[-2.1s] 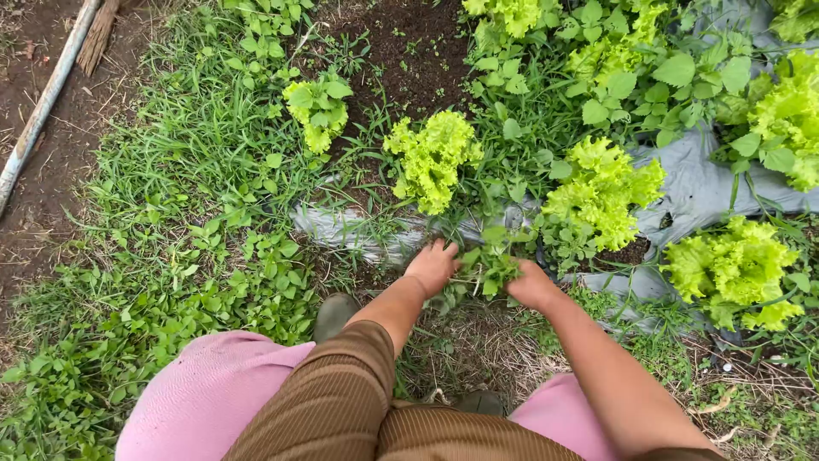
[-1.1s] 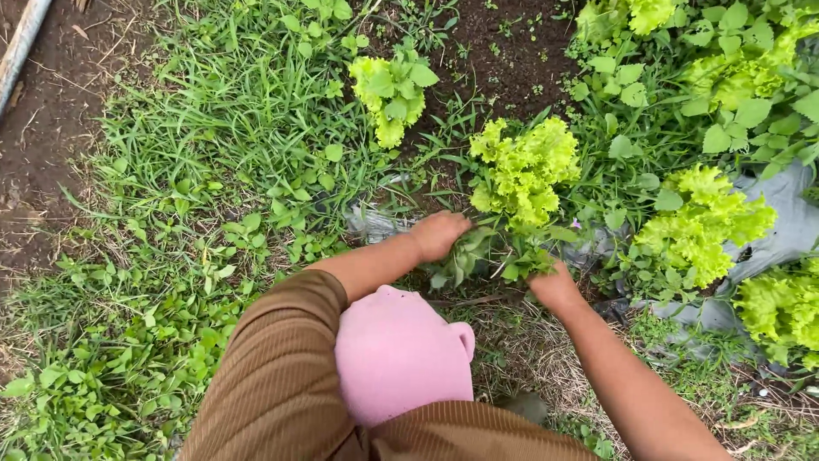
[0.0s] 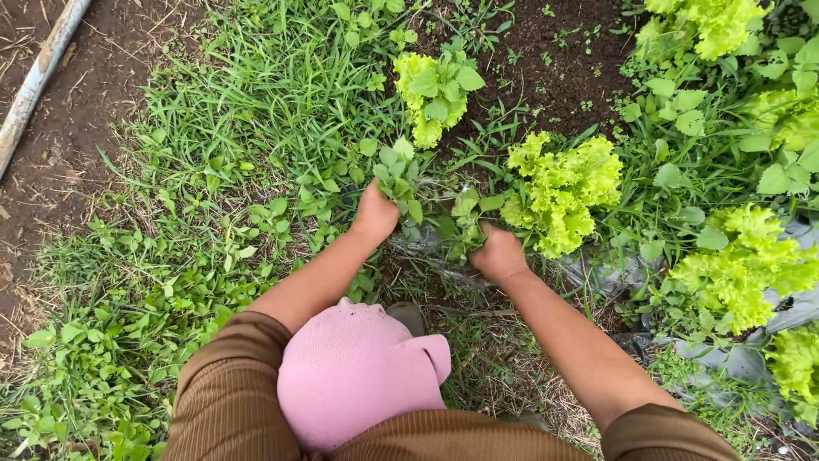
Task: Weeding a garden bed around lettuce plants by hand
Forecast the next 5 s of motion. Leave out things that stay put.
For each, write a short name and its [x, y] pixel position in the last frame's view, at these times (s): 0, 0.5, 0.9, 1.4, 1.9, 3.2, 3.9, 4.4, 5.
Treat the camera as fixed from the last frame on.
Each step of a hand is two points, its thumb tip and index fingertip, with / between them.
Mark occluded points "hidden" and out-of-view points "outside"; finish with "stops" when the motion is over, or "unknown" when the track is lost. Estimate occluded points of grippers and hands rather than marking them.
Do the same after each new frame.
bunch of broadleaf weeds with purple flower: [463, 224] [487, 231] [483, 217] [508, 223] [526, 235] [546, 257] [477, 115] [505, 106] [490, 111]
bunch of gray-green leafy weeds: [399, 177] [442, 213] [454, 221] [454, 209] [462, 185] [468, 133] [413, 165] [474, 199] [480, 195]
left hand: [404, 196]/[398, 192] [414, 217]/[432, 189] [430, 209]/[429, 209] [424, 213]/[426, 208] [433, 195]/[452, 181] [468, 170]/[479, 155] [417, 192]/[423, 180] [446, 188]/[457, 175] [449, 177]/[454, 173]
right hand: [470, 253]/[478, 241] [487, 257]/[490, 240] [466, 248]/[484, 249] [499, 264]/[497, 255] [512, 278]/[525, 273] [540, 289]/[532, 287] [496, 137]/[503, 133] [499, 134]/[508, 139] [484, 131]/[500, 127]

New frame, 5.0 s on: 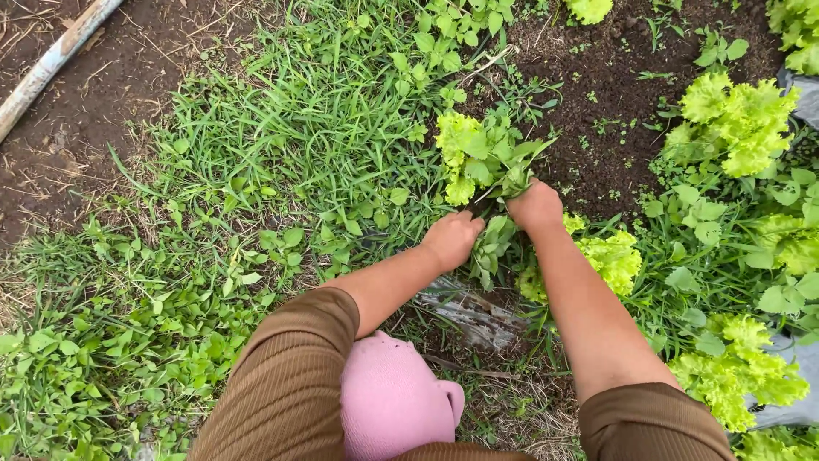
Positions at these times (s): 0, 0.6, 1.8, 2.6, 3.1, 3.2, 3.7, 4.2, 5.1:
bunch of broadleaf weeds with purple flower: [512, 166] [501, 188] [465, 208] [271, 194] stops
bunch of gray-green leafy weeds: [491, 250] [417, 170] [361, 191] [361, 269] stops
left hand: [470, 235]/[476, 232] [430, 203]/[434, 185] [326, 231]/[316, 197] [357, 190]/[381, 162] [347, 184]/[378, 160] [346, 183]/[369, 166] [359, 154]/[365, 149] [390, 196]/[402, 186] [382, 175]/[383, 174]
right hand: [511, 195]/[526, 193] [501, 229]/[504, 216] [451, 288]/[456, 267] [430, 224]/[434, 213] [409, 218]/[430, 216] [399, 224]/[428, 220] [403, 217]/[417, 226] [457, 219]/[459, 218] [415, 201]/[415, 182]

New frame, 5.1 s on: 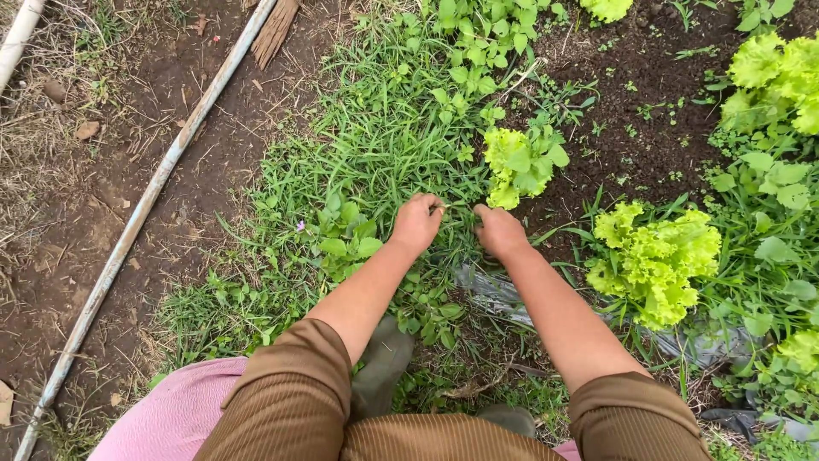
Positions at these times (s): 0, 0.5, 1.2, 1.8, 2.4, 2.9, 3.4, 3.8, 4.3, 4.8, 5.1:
small tuft of grass weeds: hidden [511, 232] [502, 224] [496, 218] [489, 234] [476, 236] [483, 231] [509, 244] [518, 238] [525, 243] [526, 239]
handful of pulled grass blades: [438, 207] [439, 214] [440, 221] [453, 221] [451, 214] [448, 221] [455, 231] stops
left hand: [444, 211]/[444, 210] [459, 259]/[469, 242] [455, 249]/[449, 239] [467, 242]/[467, 245] [452, 221]/[447, 230] [456, 242]/[451, 248] [467, 247]/[458, 250] [454, 255]/[469, 242] [466, 249]/[464, 249] [461, 247]/[449, 247] [462, 252]/[453, 254]
right hand: [477, 229]/[474, 211] [504, 240]/[508, 238] [474, 221]/[484, 221] [495, 228]/[507, 223] [495, 243]/[500, 234] [473, 255]/[480, 246] [481, 240]/[482, 229] [507, 257]/[509, 241] [522, 245]/[526, 236] [524, 252]/[536, 240] [529, 246]/[534, 238]

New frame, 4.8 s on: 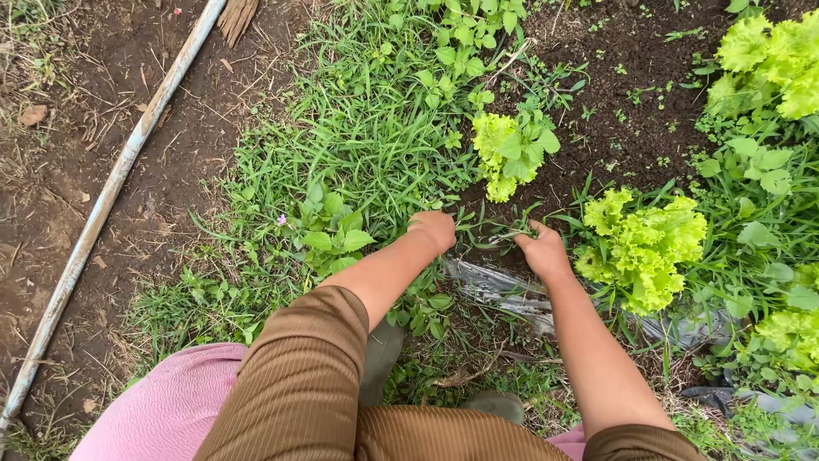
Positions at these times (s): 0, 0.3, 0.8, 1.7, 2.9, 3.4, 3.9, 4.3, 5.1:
small tuft of grass weeds: [514, 229] [516, 225] [469, 235] [490, 219] [459, 178] [448, 172] [467, 205] stops
handful of pulled grass blades: [444, 211] [442, 214] [431, 166] hidden hidden hidden hidden hidden hidden
grassy weed clump with soil on roots: hidden hidden hidden hidden [420, 171] [413, 188] [427, 151] [426, 149] [436, 180]
left hand: [449, 234]/[436, 234] [451, 239]/[441, 241] [445, 176]/[427, 173] [434, 215]/[428, 225] [430, 186]/[432, 182] [425, 195]/[421, 189] [436, 172]/[434, 162] [427, 161]/[424, 157] [441, 198]/[439, 183]
right hand: [514, 239]/[525, 226] [519, 232]/[523, 224] [467, 247]/[478, 237] [489, 220]/[492, 223] [463, 186]/[467, 173] [456, 179]/[461, 166] [461, 222]/[469, 214] [463, 217]/[469, 208] [461, 223]/[467, 216]

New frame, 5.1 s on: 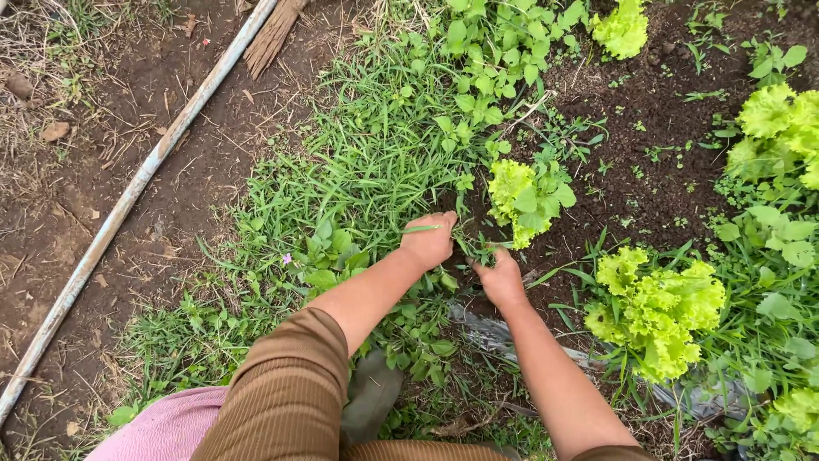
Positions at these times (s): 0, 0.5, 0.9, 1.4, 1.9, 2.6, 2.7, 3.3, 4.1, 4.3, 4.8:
grassy weed clump with soil on roots: [445, 223] [471, 199] [464, 136] [448, 137] [438, 164] [424, 154] [420, 159] [447, 218] hidden hidden hidden
small leafy weed sprigs: hidden hidden hidden hidden hidden hidden hidden [472, 112] [488, 124] [467, 162] [489, 133]
left hand: [449, 241]/[448, 226] [468, 208]/[466, 205] [469, 173]/[487, 153] [465, 159]/[457, 159] [441, 210]/[441, 200] [423, 168]/[417, 153] [414, 171]/[409, 161] [436, 210]/[441, 208] [473, 151]/[476, 130] [448, 183]/[454, 167] [477, 137]/[477, 130]

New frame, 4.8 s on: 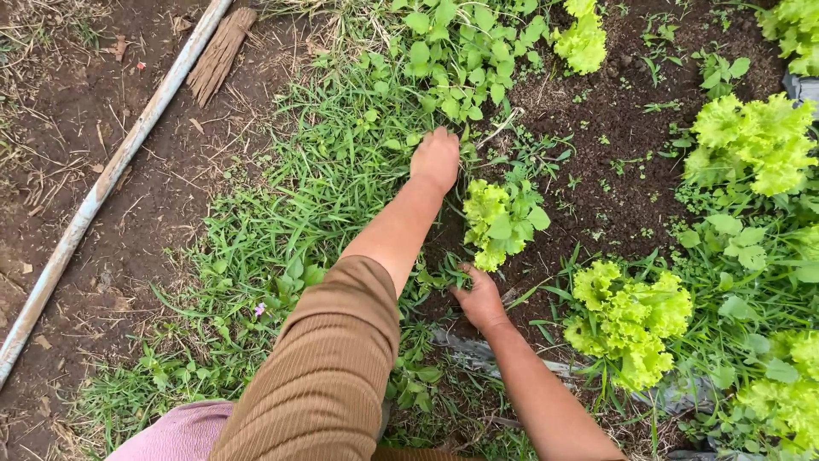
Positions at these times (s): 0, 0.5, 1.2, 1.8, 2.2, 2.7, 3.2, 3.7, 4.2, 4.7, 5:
small tuft of grass weeds: [452, 275] [452, 276] [468, 341] hidden hidden hidden hidden hidden hidden hidden hidden
small leafy weed sprigs: [461, 151] [460, 182] [442, 343] hidden hidden hidden hidden hidden hidden hidden hidden
single broadleaf weed plant: [518, 218] [518, 218] [518, 218] [518, 218] [518, 218] [530, 206] [586, 224] [531, 186] [646, 216] [535, 168] [498, 191]
left hand: [448, 156]/[448, 149] [457, 196]/[469, 181] [425, 367]/[434, 351] [510, 285]/[513, 276] [466, 273]/[477, 254] [487, 271]/[496, 251] [486, 264]/[485, 248] [491, 275]/[487, 236] [481, 265]/[485, 231] [463, 257]/[480, 234] [462, 258]/[474, 238]
right hand: [453, 287]/[454, 271] [455, 284]/[455, 273] [479, 366]/[468, 341] [537, 286]/[536, 276] [511, 237]/[515, 228] [503, 219]/[510, 216] [540, 222]/[539, 223] [504, 215]/[514, 213] [574, 218]/[579, 217] [526, 197]/[537, 181] [521, 226]/[523, 205]

